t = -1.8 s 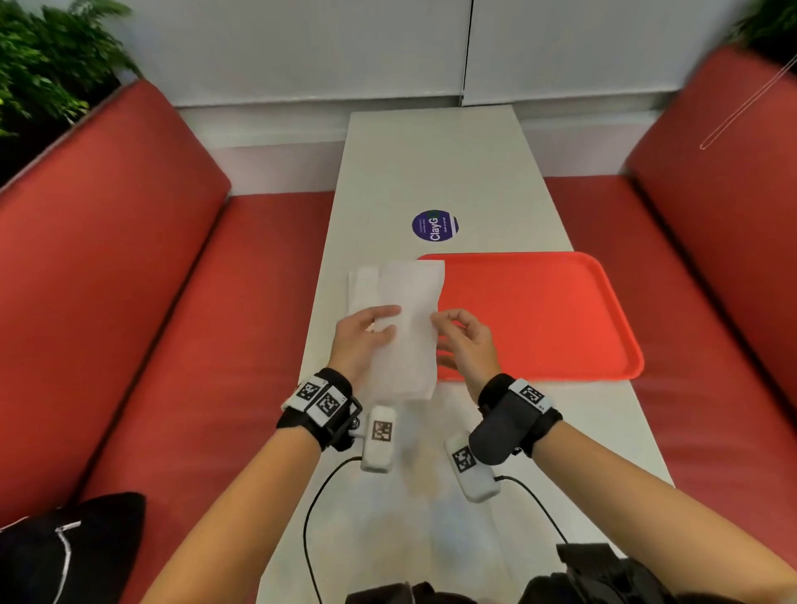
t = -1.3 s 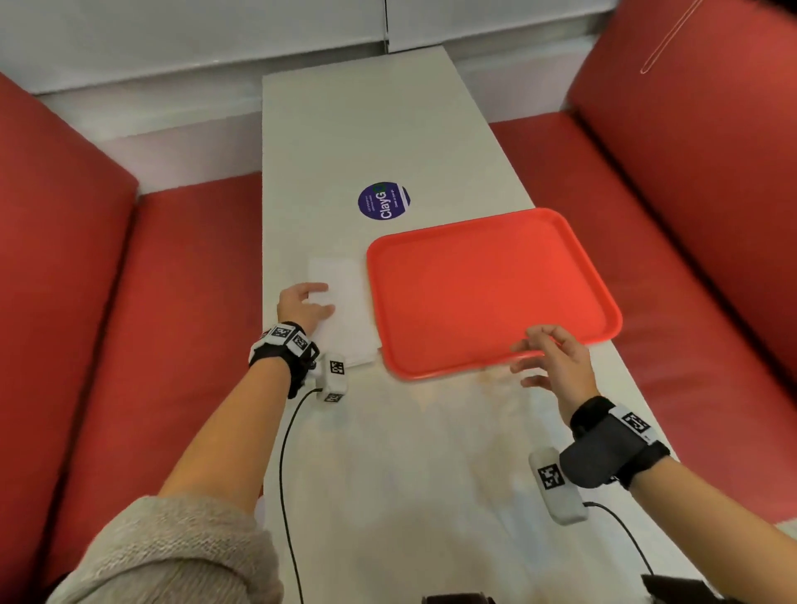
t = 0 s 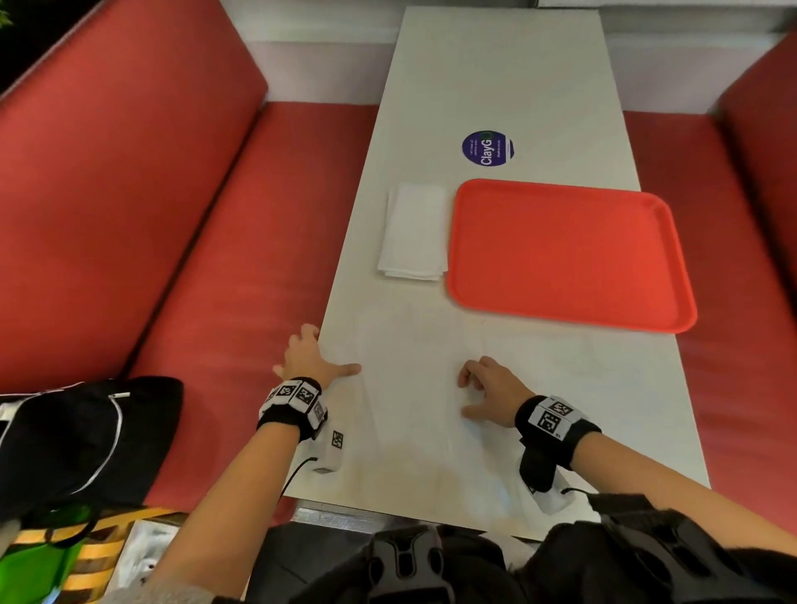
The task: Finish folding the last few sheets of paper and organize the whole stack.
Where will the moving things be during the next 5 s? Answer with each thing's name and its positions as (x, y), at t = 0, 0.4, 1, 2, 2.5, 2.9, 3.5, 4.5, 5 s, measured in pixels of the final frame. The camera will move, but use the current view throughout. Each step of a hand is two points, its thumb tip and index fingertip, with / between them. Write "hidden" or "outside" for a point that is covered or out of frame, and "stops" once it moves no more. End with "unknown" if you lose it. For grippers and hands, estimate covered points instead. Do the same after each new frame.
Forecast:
white paper sheet: (392, 399) (370, 407) (434, 285) (493, 298) (436, 225) (420, 224) stops
left hand: (362, 367)/(319, 338) (338, 358)/(324, 357) (381, 237)/(360, 226) (465, 294)/(469, 262) (420, 231)/(415, 210) (404, 228)/(400, 207) (400, 316)/(396, 308) (433, 374)/(434, 366) (457, 361)/(455, 356)
right hand: (464, 411)/(463, 385) (461, 405)/(462, 386) (464, 264)/(439, 256) (496, 270)/(490, 270) (453, 224)/(462, 231) (440, 217)/(439, 190) (487, 302)/(485, 303) (485, 403)/(494, 381) (486, 401)/(495, 380)

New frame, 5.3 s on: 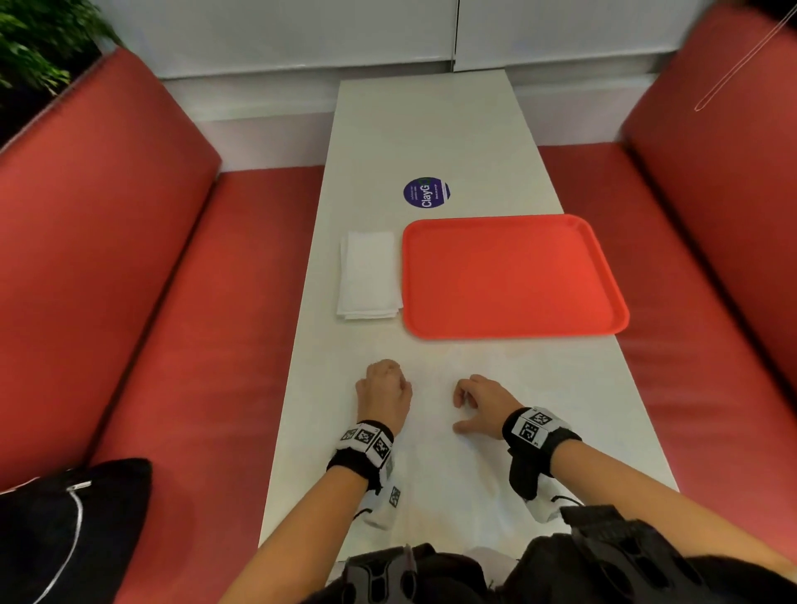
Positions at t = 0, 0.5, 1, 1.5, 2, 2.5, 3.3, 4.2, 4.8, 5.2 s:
white paper sheet: (398, 430) (354, 420) (365, 379) (423, 357) (423, 355) (423, 366) (378, 258) (367, 261) stops
white paper sheet: hidden hidden (297, 430) (297, 430) (297, 430) (297, 430) (297, 430) (295, 442) (322, 389) (372, 315)
left hand: (407, 383)/(405, 387) (348, 370)/(285, 372) (373, 355)/(358, 366) (388, 348)/(381, 346) (401, 344)/(397, 340) (393, 342)/(386, 347) (337, 257)/(338, 248) (284, 405)/(232, 409) (336, 361)/(330, 366) (349, 306)/(347, 288)
right hand: (454, 426)/(459, 403) (455, 427)/(460, 404) (407, 388)/(414, 371) (440, 338)/(439, 313) (443, 328)/(447, 308) (442, 351)/(453, 317) (398, 259)/(388, 236) (378, 295)/(384, 271) (334, 354)/(337, 368) (418, 284)/(399, 288)

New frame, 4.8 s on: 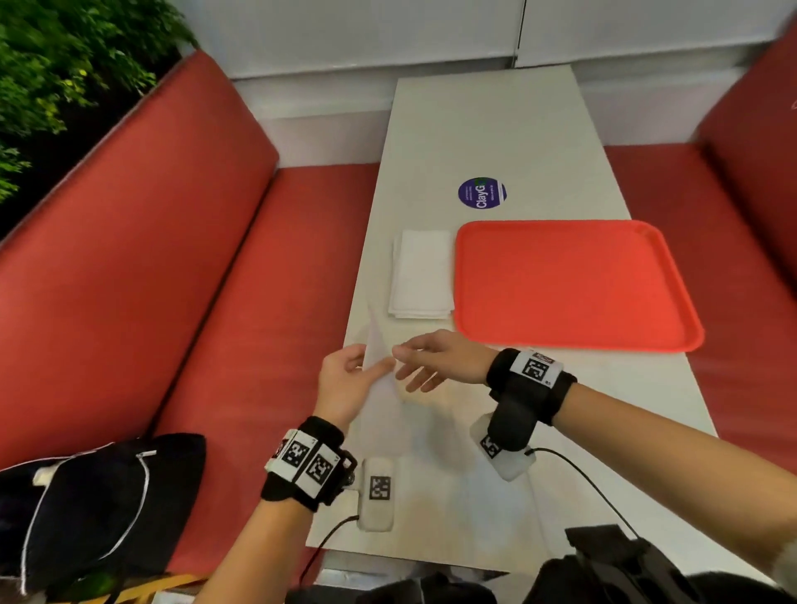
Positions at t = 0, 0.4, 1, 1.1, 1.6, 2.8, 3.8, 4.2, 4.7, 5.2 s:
white paper sheet: (380, 386) (436, 316) (445, 345) (444, 344) (460, 329) (457, 289) (425, 272) stops
white paper sheet: hidden hidden hidden hidden hidden hidden (495, 451) (495, 451) (506, 443) (540, 376)
left hand: (392, 359)/(386, 363) (410, 305)/(408, 287) (433, 352)/(399, 342) (430, 346)/(382, 346) (463, 317)/(456, 312) (437, 301)/(444, 277) (449, 308)/(456, 300) (482, 395)/(455, 370) (475, 384)/(465, 384) (500, 314)/(492, 327)
right hand: (392, 352)/(393, 366) (481, 288)/(461, 290) (476, 363)/(481, 359) (482, 362)/(485, 359) (497, 334)/(503, 335) (520, 298)/(516, 306) (556, 346)/(557, 354) (552, 425)/(553, 423) (549, 420)/(553, 419) (527, 358)/(529, 350)

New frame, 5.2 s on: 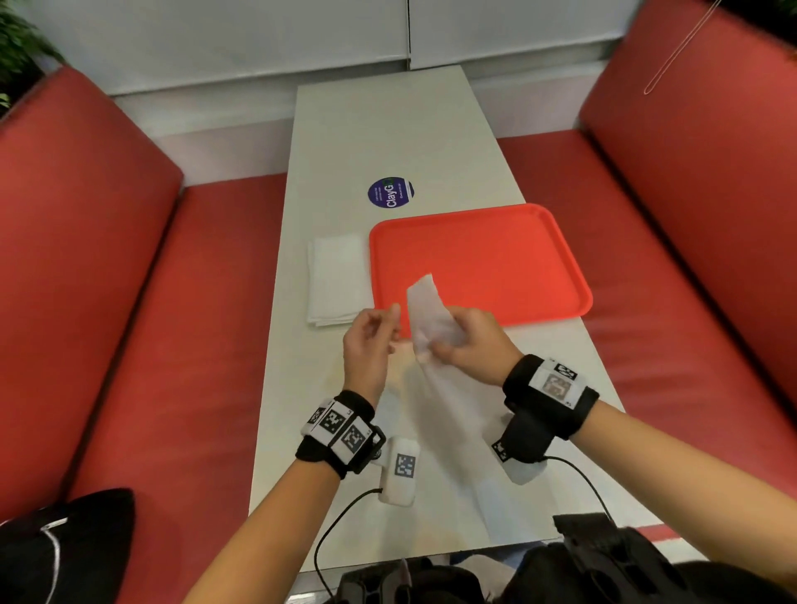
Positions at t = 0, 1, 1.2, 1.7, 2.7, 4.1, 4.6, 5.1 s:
white paper sheet: (446, 361) (439, 331) (439, 337) (349, 238) (342, 277) stops
white paper sheet: (496, 437) (496, 437) (496, 437) (496, 437) (496, 437) (531, 300) (500, 294) (433, 283)
left hand: (400, 308)/(396, 322) (386, 293)/(433, 318) (413, 332)/(418, 324) (331, 254)/(330, 229) (443, 396)/(443, 387) (490, 298)/(477, 299) (497, 287)/(476, 285) (422, 299)/(421, 274)
right hand: (431, 346)/(430, 338) (448, 328)/(449, 327) (450, 332)/(445, 332) (459, 306)/(460, 313) (506, 403)/(515, 397) (540, 281)/(541, 267) (522, 273)/(525, 265) (485, 271)/(483, 272)

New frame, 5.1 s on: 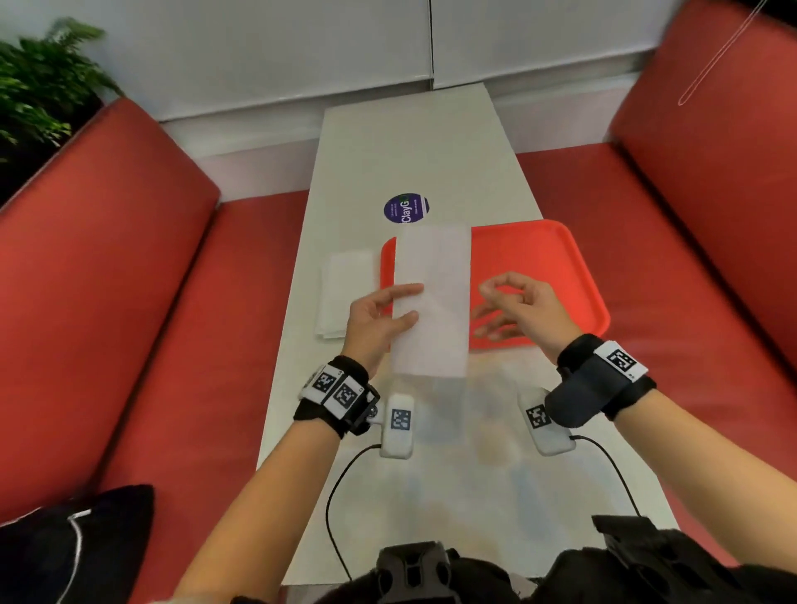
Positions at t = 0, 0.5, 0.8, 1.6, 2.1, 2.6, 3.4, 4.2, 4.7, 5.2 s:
white paper sheet: (431, 300) (352, 282) (352, 291) (352, 291) (352, 291) (352, 291) (352, 291) hidden hidden hidden
white paper sheet: hidden hidden (525, 444) (525, 444) (519, 406) (525, 330) (497, 342) (368, 287) (351, 291) (367, 294)
left hand: (418, 317)/(418, 291) (340, 297)/(343, 274) (344, 306)/(352, 294) (495, 411)/(473, 381) (524, 356)/(491, 363) (457, 298)/(461, 311) (483, 347)/(478, 333) (355, 284)/(349, 267) (321, 283)/(317, 269) (348, 295)/(336, 290)
right hand: (480, 290)/(479, 291) (493, 308)/(494, 314) (498, 306)/(500, 313) (532, 454)/(534, 441) (508, 382)/(544, 391) (515, 320)/(520, 307) (530, 326)/(531, 317) (513, 315)/(507, 319) (527, 315)/(518, 322) (510, 319)/(503, 327)

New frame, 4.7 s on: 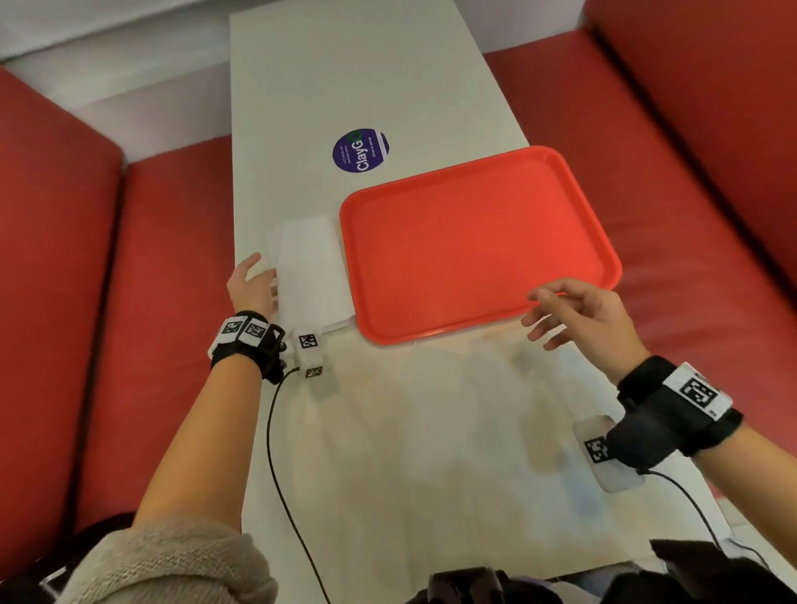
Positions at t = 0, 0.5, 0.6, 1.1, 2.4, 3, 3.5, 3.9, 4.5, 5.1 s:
white paper sheet: (311, 271) (332, 274) (333, 273) (338, 272) (333, 298) (342, 289) (341, 291) (322, 289) (302, 273) (314, 272)
left hand: (270, 273)/(262, 254) (309, 285)/(292, 279) (308, 281)/(290, 274) (320, 285)/(300, 276) (310, 299)/(311, 282) (292, 294)/(297, 288) (300, 300)/(309, 303) (281, 284)/(279, 295) (276, 274)/(259, 238) (311, 332)/(302, 307)
right hand: (540, 293)/(528, 301) (520, 302)/(512, 313) (526, 300)/(518, 311) (412, 291)/(409, 291) (326, 279)/(336, 279) (343, 268)/(346, 278) (341, 269)/(346, 283) (328, 263)/(338, 277) (317, 278)/(310, 244) (327, 280)/(332, 269)

